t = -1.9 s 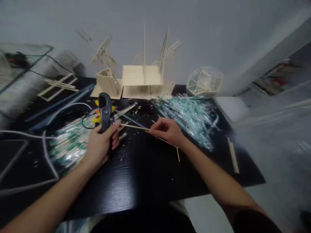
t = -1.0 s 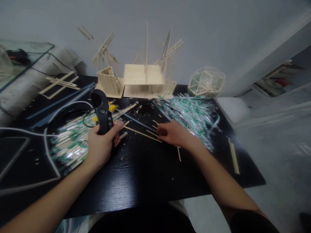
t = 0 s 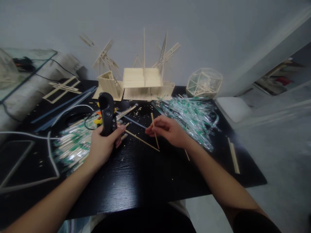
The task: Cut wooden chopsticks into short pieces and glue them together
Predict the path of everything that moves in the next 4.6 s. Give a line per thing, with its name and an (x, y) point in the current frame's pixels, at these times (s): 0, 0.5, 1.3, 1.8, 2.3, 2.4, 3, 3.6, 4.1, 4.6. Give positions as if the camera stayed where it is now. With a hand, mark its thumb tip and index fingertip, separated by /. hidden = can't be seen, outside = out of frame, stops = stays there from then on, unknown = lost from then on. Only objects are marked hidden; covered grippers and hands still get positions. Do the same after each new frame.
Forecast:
black cutting shears: (108, 115) (138, 110) (144, 116) (142, 114) (139, 118) (135, 117) (136, 125) (132, 124) (124, 124) (135, 138)
bare wooden chopstick: (142, 140) (152, 137) (153, 131) (153, 131) (151, 129) (151, 130) (149, 130) (148, 130) (146, 130) (154, 153)
short wooden chopstick piece: (155, 131) (151, 139) (151, 133) (150, 133) (151, 132) (151, 132) (150, 134) stops
left hand: (125, 126)/(120, 130) (143, 123)/(140, 123) (152, 128)/(148, 127) (152, 127)/(147, 127) (142, 127)/(139, 123) (134, 127)/(133, 116) (124, 134)/(128, 120) (114, 133)/(119, 124) (126, 129)/(120, 125) (138, 139)/(126, 145)
right hand: (151, 129)/(153, 127) (144, 136)/(140, 132) (146, 140)/(146, 140) (146, 140)/(145, 140) (146, 139)/(145, 139) (146, 139)/(145, 139) (145, 139)/(145, 140) (146, 139)/(144, 139) (155, 140)/(152, 138) (148, 148)/(145, 126)

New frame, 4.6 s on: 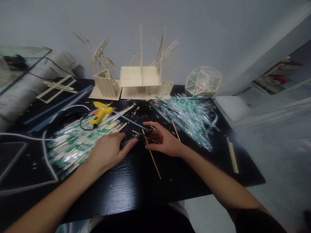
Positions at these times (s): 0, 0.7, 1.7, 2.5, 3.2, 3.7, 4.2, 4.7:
black cutting shears: (133, 138) (133, 142) (122, 120) (124, 122) (126, 122) (126, 122) (126, 125) (129, 128)
bare wooden chopstick: (152, 154) (156, 163) (162, 146) (166, 154) (169, 160) stops
bare wooden chopstick: (177, 134) (177, 134) (177, 134) (177, 134) (180, 138) (168, 135) (151, 132) (154, 139)
left hand: (136, 139)/(124, 146) (137, 142)/(123, 149) (114, 126)/(118, 139) (120, 128)/(120, 140) (119, 131)/(121, 139) (121, 131)/(123, 139) (123, 133)/(121, 126) (126, 136)/(122, 132)
right hand: (146, 148)/(143, 126) (145, 152)/(141, 137) (149, 140)/(152, 132) (159, 144)/(159, 143) (177, 132)/(176, 130) (172, 123)/(170, 130) (141, 127)/(137, 124) (141, 128)/(138, 132)

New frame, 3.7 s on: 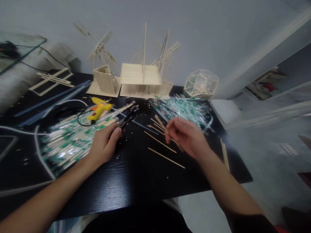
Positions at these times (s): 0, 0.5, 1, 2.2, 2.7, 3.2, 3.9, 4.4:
bare wooden chopstick: (169, 133) (150, 129) (155, 135) (156, 137) (156, 138) (158, 139) (165, 138) (160, 139)
left hand: (120, 128)/(122, 136) (122, 131)/(120, 124) (126, 133)/(121, 129) (125, 130)/(119, 139) (127, 131)/(119, 128) (129, 132)/(118, 126) (119, 120)/(121, 137) (125, 126)/(124, 140)
right hand: (173, 122)/(170, 129) (141, 125)/(137, 122) (141, 126)/(138, 129) (142, 123)/(137, 128) (143, 122)/(139, 128) (143, 122)/(143, 133) (151, 125)/(152, 119) (157, 152)/(156, 154)

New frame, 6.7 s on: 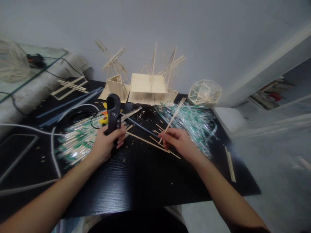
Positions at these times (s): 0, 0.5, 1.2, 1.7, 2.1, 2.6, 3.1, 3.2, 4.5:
black cutting shears: (113, 115) (126, 125) (134, 123) (136, 131) (135, 133) (133, 137) (128, 131) (128, 133) (132, 136)
bare wooden chopstick: (171, 121) (143, 146) (146, 139) (147, 142) (147, 142) (147, 145) (147, 143) (148, 143) (147, 148)
bare wooden chopstick: (147, 142) (141, 137) (145, 136) (146, 139) (146, 141) stops
left hand: (127, 129)/(122, 134) (134, 132)/(132, 132) (148, 136)/(143, 133) (148, 139)/(143, 140) (147, 142)/(143, 140) (145, 142)/(144, 141) (121, 139)/(126, 125) (114, 139)/(124, 122) (103, 139)/(122, 129)
right hand: (161, 134)/(158, 138) (143, 149)/(139, 150) (142, 150)/(141, 149) (143, 149)/(139, 148) (142, 149)/(140, 149) (144, 145)/(141, 148) (144, 146)/(140, 146) stops

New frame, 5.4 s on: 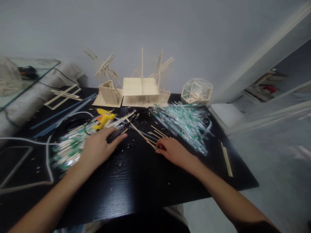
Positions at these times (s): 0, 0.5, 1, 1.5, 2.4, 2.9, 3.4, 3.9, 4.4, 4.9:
black cutting shears: (119, 131) (129, 141) (129, 144) (129, 137) (131, 138) (131, 138) (132, 138) (126, 134) (119, 135) (118, 129)
bare wooden chopstick: (155, 146) hidden hidden hidden hidden (164, 149) (156, 145) (156, 143) (158, 145) (160, 147)
bare wooden chopstick: (142, 135) (147, 155) (149, 160) (150, 158) (158, 146) (167, 132) (162, 134) stops
plastic-wrapped chopstick pair: hidden hidden hidden hidden hidden hidden hidden hidden (104, 147) (113, 167)
left hand: (124, 134)/(118, 135) (131, 141)/(121, 152) (131, 144)/(119, 154) (126, 139)/(120, 151) (127, 141)/(122, 150) (128, 141)/(122, 151) (128, 141)/(122, 152) (126, 139)/(118, 145) (119, 142)/(114, 141) (123, 141)/(116, 148)
right hand: (157, 151)/(157, 149) (143, 149)/(142, 148) (141, 150)/(143, 149) (142, 150)/(139, 143) (151, 140)/(152, 135) (158, 133)/(161, 135) (159, 144)/(156, 141) (157, 141)/(157, 142) (152, 143)/(152, 144) (146, 148)/(146, 149)

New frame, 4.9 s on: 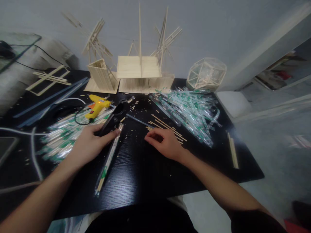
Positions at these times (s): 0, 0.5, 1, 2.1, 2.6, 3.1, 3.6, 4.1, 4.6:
black cutting shears: (113, 118) (128, 128) (129, 129) (131, 132) stops
plastic-wrapped chopstick pair: (109, 160) (138, 168) (147, 173) (146, 177) (143, 178) (141, 177) (134, 181) (126, 182) (127, 179)
left hand: (120, 132)/(112, 139) (137, 142)/(132, 150) (139, 142)/(132, 150) (140, 147)/(135, 151) (140, 148)/(134, 153) (140, 151)/(135, 157) (141, 152)/(132, 156) (141, 151)/(134, 153) (141, 153)/(135, 154)
right hand: (146, 139)/(146, 140) (135, 151)/(137, 154) (137, 149)/(142, 160) (139, 153)/(138, 160) (139, 150)/(134, 157) (139, 145)/(143, 154) (139, 146)/(144, 154) (139, 146)/(142, 152) (140, 145)/(142, 153)

